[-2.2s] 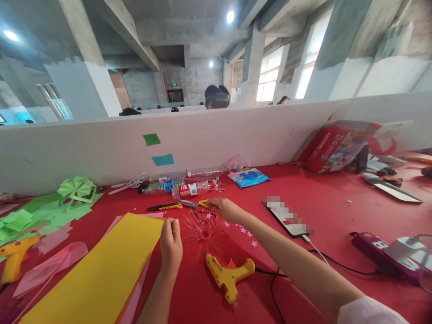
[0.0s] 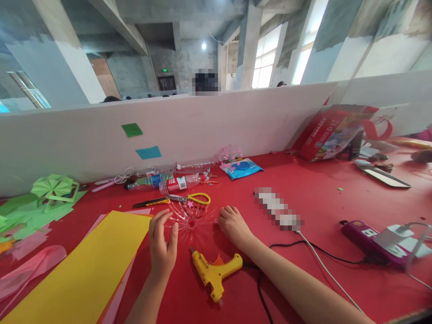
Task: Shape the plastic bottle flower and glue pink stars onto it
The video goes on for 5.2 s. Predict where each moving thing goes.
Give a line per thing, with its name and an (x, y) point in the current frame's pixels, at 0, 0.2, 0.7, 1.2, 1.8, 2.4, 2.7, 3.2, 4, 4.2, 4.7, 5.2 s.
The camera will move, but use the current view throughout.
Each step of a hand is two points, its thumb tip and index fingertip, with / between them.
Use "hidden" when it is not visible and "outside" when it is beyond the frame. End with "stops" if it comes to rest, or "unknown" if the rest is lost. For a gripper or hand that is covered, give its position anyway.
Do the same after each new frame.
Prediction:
yellow hot glue gun: (214, 273) (214, 273) (214, 273) (214, 273) (214, 273) (214, 273) (214, 273) (214, 273) (211, 275) (210, 281) (230, 249) (222, 259)
small pink star: hidden hidden hidden hidden hidden (230, 220) (223, 227) (208, 243) (179, 229) (174, 223) (187, 230) (185, 238)
left hand: (174, 225)/(173, 215) (174, 227)/(175, 218) (176, 227)/(179, 222) (177, 230)/(182, 225) (187, 236)/(193, 232) (192, 241)/(199, 238) (205, 251)/(209, 254) (205, 246)/(206, 258) (177, 232)/(179, 240) (171, 227)/(175, 234) (184, 232)/(186, 241) (183, 241)/(184, 252)
right hand: (218, 221)/(220, 226) (218, 223)/(220, 226) (216, 226)/(219, 226) (217, 226)/(216, 226) (217, 226)/(218, 227) (226, 217)/(225, 222) (215, 245)/(209, 249) (209, 242)/(213, 247) (227, 275)/(213, 271) (226, 279)/(212, 271) (220, 256)/(226, 257) (213, 265)/(221, 269)

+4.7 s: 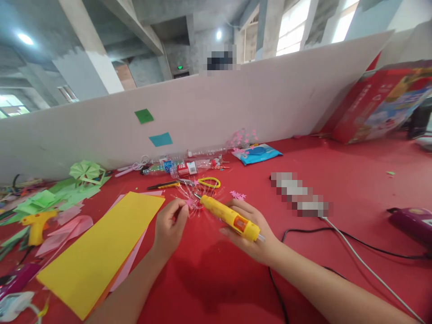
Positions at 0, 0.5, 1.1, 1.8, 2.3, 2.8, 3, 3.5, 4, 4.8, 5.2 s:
yellow hot glue gun: (231, 219) (223, 229) (224, 229) (225, 229) (225, 229) (215, 241) (209, 254) (213, 259) stops
small pink star: (190, 203) (188, 212) (188, 213) (188, 211) (188, 212) (179, 209) (176, 203) (190, 214) (188, 212) (198, 184) (196, 187)
left hand: (186, 204)/(189, 214) (186, 214)/(187, 225) (185, 214)/(188, 222) (185, 214)/(187, 224) (184, 214)/(187, 223) (176, 212)/(181, 217) (174, 206)/(177, 215) (188, 216)/(186, 227) (188, 214)/(184, 226) (194, 195)/(196, 192) (197, 194)/(198, 190)
right hand: (221, 227)/(228, 230) (213, 235)/(222, 241) (212, 235)/(226, 244) (213, 236)/(225, 244) (213, 236)/(225, 244) (212, 249)/(217, 248) (220, 262)/(213, 252) (200, 221)/(199, 225) (193, 212)/(194, 220) (202, 185)/(203, 187) (202, 188)/(202, 191)

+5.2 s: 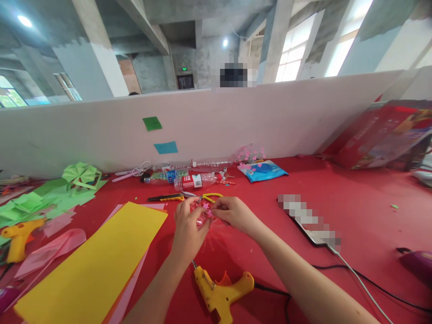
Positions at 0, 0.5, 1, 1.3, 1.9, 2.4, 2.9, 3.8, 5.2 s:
left hand: (207, 216)/(208, 213) (206, 218)/(208, 214) (205, 212)/(207, 215) (206, 212)/(207, 215) (205, 212)/(206, 214) (205, 213)/(207, 219) (206, 213)/(208, 216) (200, 212)/(202, 213) (199, 234)/(205, 232)
right hand: (214, 212)/(214, 216) (214, 214)/(214, 216) (212, 215)/(212, 217) (213, 214)/(211, 216) (212, 213)/(211, 217) (212, 213)/(210, 218) (213, 214)/(212, 218) (215, 215)/(207, 209) (244, 218)/(244, 220)

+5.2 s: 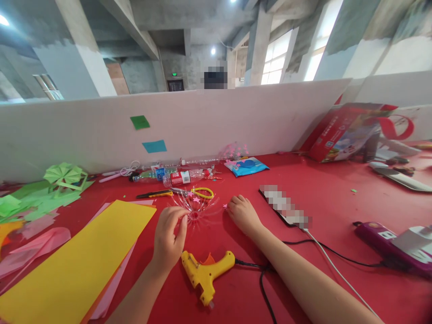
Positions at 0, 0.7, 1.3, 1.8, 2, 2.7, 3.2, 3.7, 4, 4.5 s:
yellow hot glue gun: (206, 273) (206, 273) (206, 273) (206, 273) (206, 273) (197, 270) (215, 228) stops
small pink star: hidden (217, 215) (213, 225) (209, 235) (196, 224) (162, 204) (184, 216) stops
left hand: (184, 218)/(189, 216) (200, 229)/(205, 228) (208, 234)/(209, 242) (208, 235)/(207, 247) (192, 224)/(192, 233) (160, 204)/(162, 209) (182, 213)/(184, 215) (183, 213)/(185, 215) stops
right hand: (228, 208)/(229, 211) (220, 213)/(220, 218) (215, 233)/(209, 237) (215, 232)/(213, 240) (214, 241)/(207, 242) (215, 271)/(206, 263) (208, 238)/(215, 240) (208, 237)/(220, 242) stops

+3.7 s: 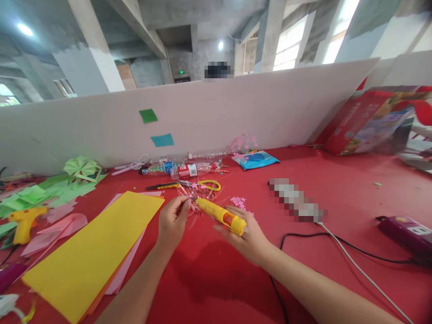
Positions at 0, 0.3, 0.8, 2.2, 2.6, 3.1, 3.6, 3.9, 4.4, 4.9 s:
yellow hot glue gun: (222, 217) (222, 217) (221, 217) (221, 217) (211, 234) (204, 258) (210, 256) stops
small pink star: (192, 203) (193, 203) (192, 203) (192, 204) (174, 191) (190, 200) (198, 208) (194, 210) (208, 181) (209, 182)
left hand: (190, 201)/(192, 204) (190, 202)/(192, 206) (190, 201)/(192, 206) (189, 202)/(192, 204) (173, 193)/(177, 196) (187, 199)/(189, 207) (197, 209)/(195, 218) (193, 209)/(191, 218) (186, 202)/(189, 207) (188, 190)/(191, 192)
right hand: (215, 223)/(226, 229) (214, 224)/(226, 229) (214, 224)/(225, 230) (214, 224)/(226, 231) (213, 244)/(214, 241) (219, 255)/(209, 248) (203, 208)/(201, 212) (198, 208)/(195, 208) (210, 182)/(212, 185) (212, 181)/(213, 184)

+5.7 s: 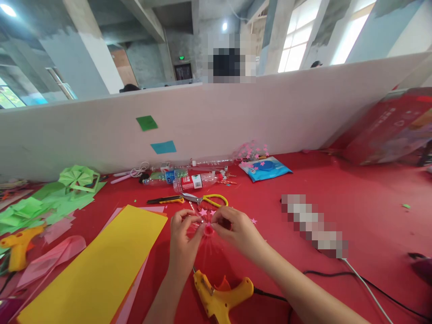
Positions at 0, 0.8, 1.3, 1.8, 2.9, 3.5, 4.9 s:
right hand: (216, 224)/(215, 229) (214, 229)/(213, 233) (217, 230)/(212, 232) (215, 231)/(212, 231) (212, 231)/(211, 237) stops

